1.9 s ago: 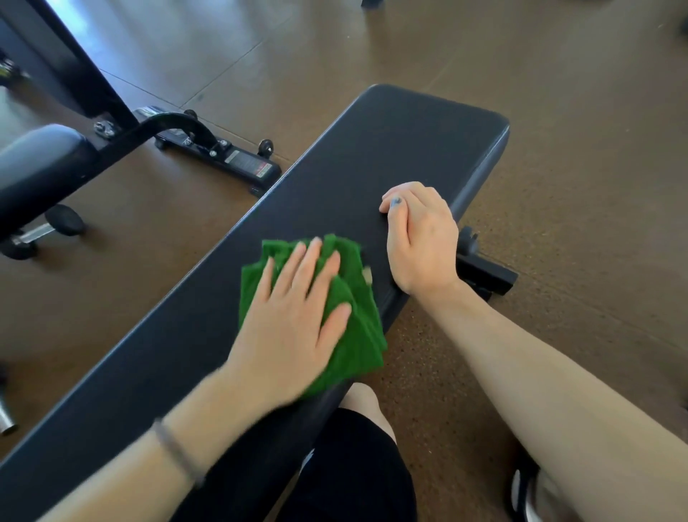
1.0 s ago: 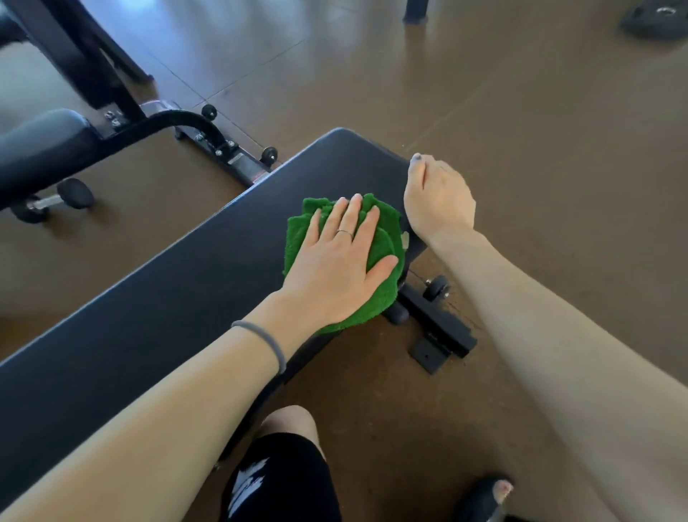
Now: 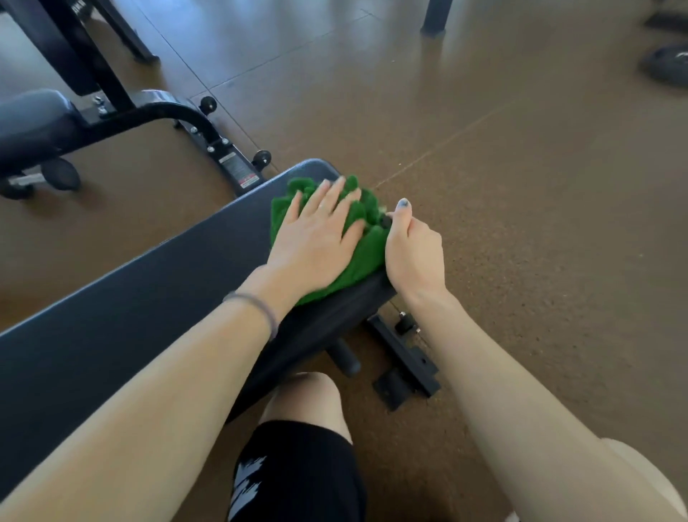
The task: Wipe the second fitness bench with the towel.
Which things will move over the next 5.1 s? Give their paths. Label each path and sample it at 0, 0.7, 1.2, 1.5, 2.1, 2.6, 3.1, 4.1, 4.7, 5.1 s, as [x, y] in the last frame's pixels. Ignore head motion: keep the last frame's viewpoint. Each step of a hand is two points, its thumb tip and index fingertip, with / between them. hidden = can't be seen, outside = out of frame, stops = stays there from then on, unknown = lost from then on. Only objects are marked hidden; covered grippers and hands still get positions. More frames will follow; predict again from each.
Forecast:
green towel: [328, 237] [269, 274] [222, 251] [312, 187] [363, 275] [372, 244] [345, 206] [372, 259] [385, 263] [420, 187]
left hand: [358, 223]/[355, 193] [289, 252]/[304, 219] [241, 220]/[238, 199] [318, 154]/[304, 167] [387, 306]/[412, 278] [405, 258]/[402, 240] [373, 194]/[360, 189] [402, 266]/[410, 243] [417, 280]/[418, 258] [437, 147]/[430, 175]
right hand: [408, 202]/[379, 227] [409, 204]/[386, 233] [413, 205]/[388, 223] [416, 203]/[386, 221] [439, 238]/[392, 244] [443, 218]/[394, 236] [433, 215]/[388, 242] [466, 240]/[428, 245] [478, 219]/[440, 224] [457, 172]/[429, 195]

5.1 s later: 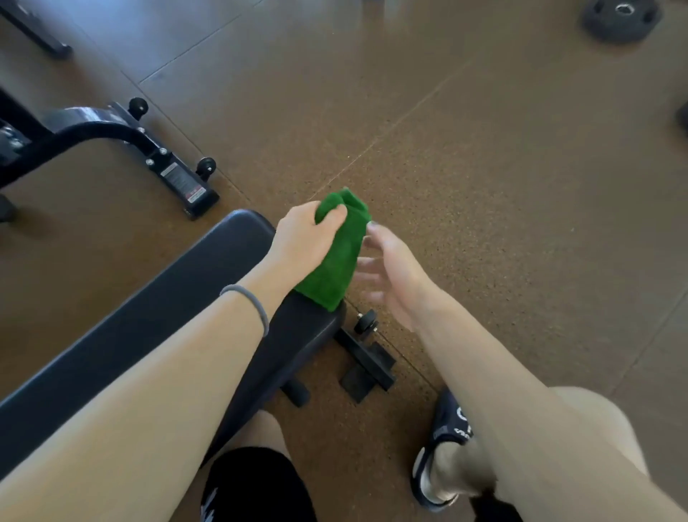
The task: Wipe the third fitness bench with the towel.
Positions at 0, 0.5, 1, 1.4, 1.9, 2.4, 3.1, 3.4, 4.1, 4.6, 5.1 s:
green towel: [335, 245] [319, 4] hidden outside outside outside outside outside outside outside outside
left hand: [344, 208]/[344, 230] outside/[258, 9] unknown
right hand: [367, 228]/[350, 241] outside unknown

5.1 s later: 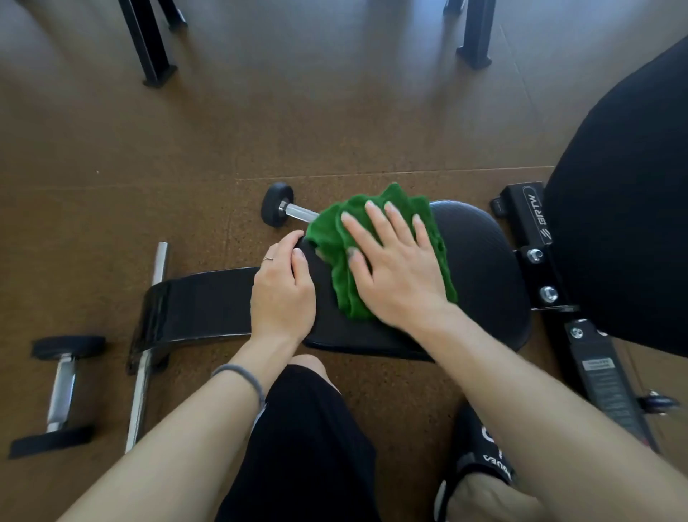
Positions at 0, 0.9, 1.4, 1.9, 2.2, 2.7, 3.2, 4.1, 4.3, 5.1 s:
green towel: [378, 251] [389, 275] [481, 277] [485, 269] [483, 268] [386, 307] [442, 311] [352, 281] [343, 250] [310, 280]
left hand: [292, 249]/[297, 230] [290, 245]/[296, 232] [293, 243]/[294, 232] [295, 244]/[296, 233] [294, 243]/[297, 232] [293, 246]/[299, 230] [292, 245]/[296, 231] [269, 246]/[289, 232] [263, 247]/[286, 235] [222, 280]/[226, 261]
right hand: [354, 247]/[352, 213] [361, 275]/[355, 237] [477, 279]/[504, 250] [486, 269]/[518, 245] [496, 255]/[523, 238] [343, 333]/[353, 288] [380, 349]/[376, 293] [319, 305]/[306, 266] [320, 241]/[314, 228] [301, 329]/[278, 302]

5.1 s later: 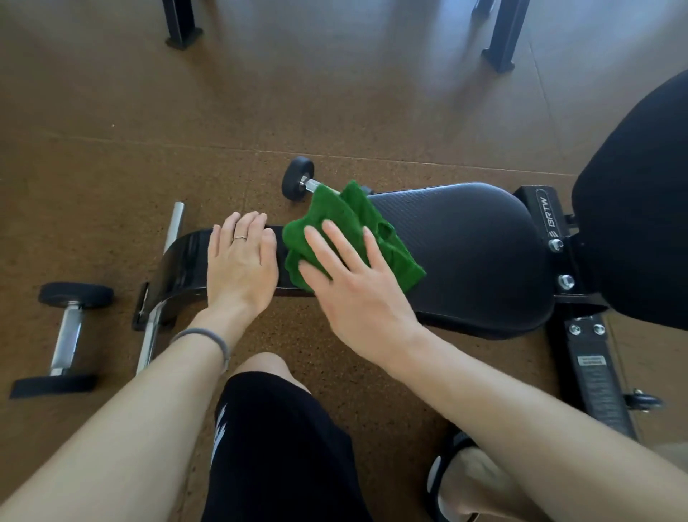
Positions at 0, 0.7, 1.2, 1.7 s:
green towel: [349, 241] [354, 254] [404, 269] [458, 231]
left hand: [263, 233]/[261, 218] [262, 231]/[259, 215] [269, 229]/[261, 216] [444, 170]/[406, 147]
right hand: [337, 288]/[315, 260] [362, 294]/[321, 274] [398, 307]/[352, 290] [492, 213]/[463, 200]

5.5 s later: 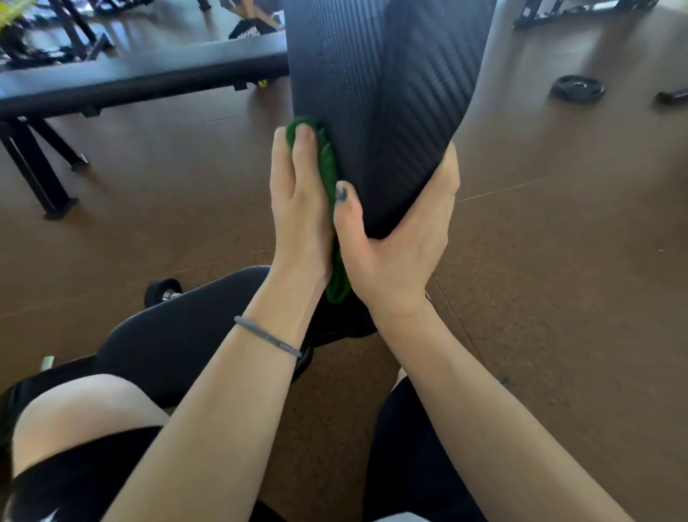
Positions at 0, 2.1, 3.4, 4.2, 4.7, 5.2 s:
green towel: [326, 205] [310, 228] [325, 227] [314, 203] [318, 188] [311, 190]
left hand: [302, 149]/[319, 161] [298, 176]/[315, 185] [300, 160]/[315, 181] [298, 150]/[308, 170] [300, 126]/[304, 149] [296, 126]/[304, 142]
right hand: [357, 199]/[424, 160] [378, 174]/[437, 138] [369, 183]/[431, 138] [368, 176]/[432, 140] [369, 175]/[436, 137] [370, 175]/[438, 136]

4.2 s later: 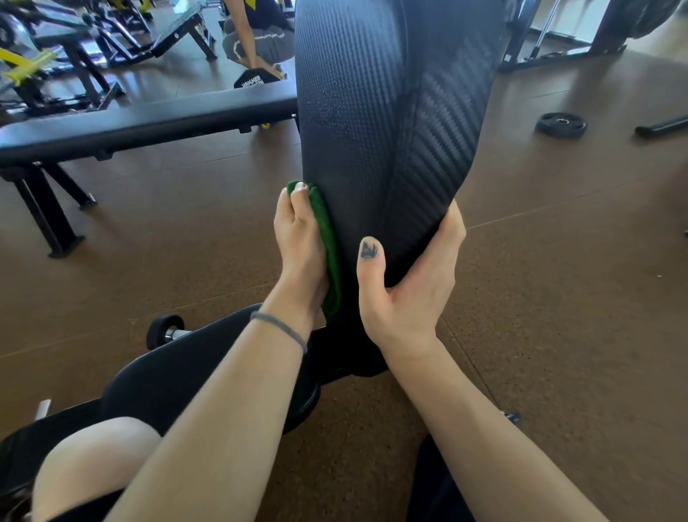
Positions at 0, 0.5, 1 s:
green towel: [324, 245] [327, 232] [320, 233]
left hand: [308, 198]/[318, 216] [311, 176]/[315, 198] [305, 175]/[314, 191]

